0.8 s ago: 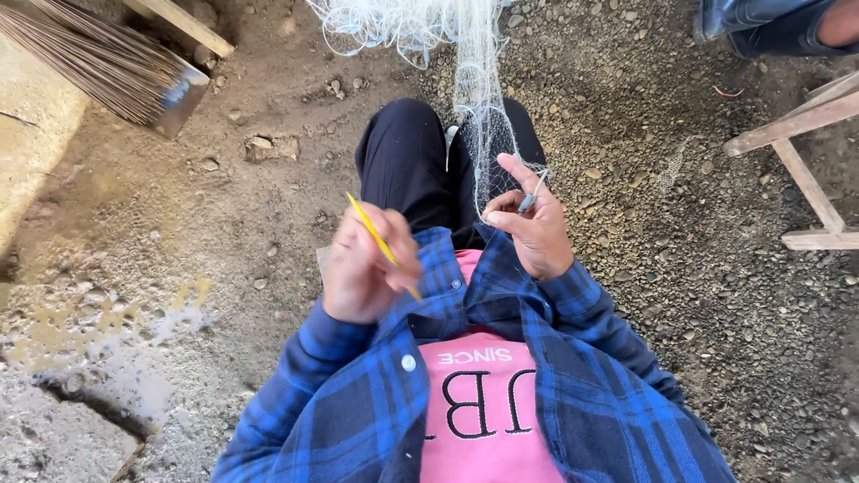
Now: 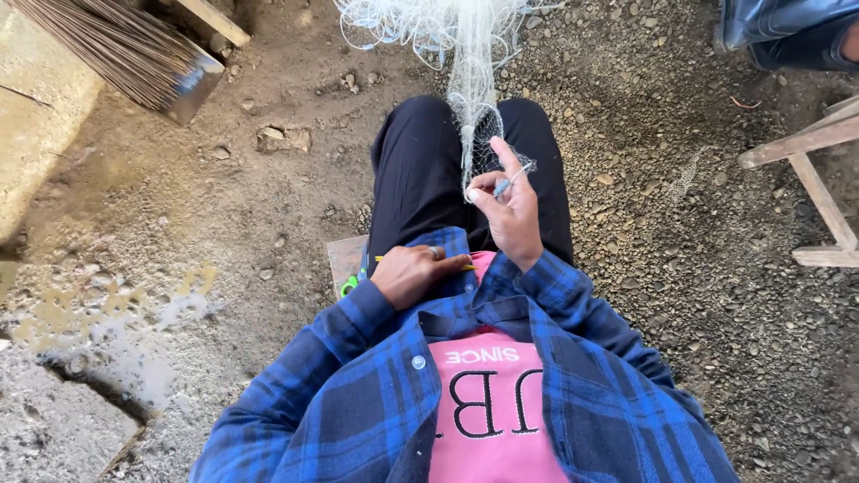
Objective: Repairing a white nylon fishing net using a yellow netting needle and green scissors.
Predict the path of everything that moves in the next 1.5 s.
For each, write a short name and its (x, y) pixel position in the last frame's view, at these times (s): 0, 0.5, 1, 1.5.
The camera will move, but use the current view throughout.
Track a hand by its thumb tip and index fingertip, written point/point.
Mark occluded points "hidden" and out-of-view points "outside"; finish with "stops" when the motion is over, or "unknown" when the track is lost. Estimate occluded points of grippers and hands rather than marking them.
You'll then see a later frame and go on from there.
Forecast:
yellow netting needle: (424, 263) (436, 262) (495, 255) (528, 272)
white nylon fishing net: (472, 78) (496, 80) (522, 71) (524, 80)
left hand: (455, 276)/(466, 256) (461, 271)/(477, 256) (525, 267)/(544, 247) (553, 285)/(577, 269)
right hand: (471, 192)/(497, 140) (492, 199)/(525, 150) (583, 171)/(579, 162) (575, 196)/(574, 195)

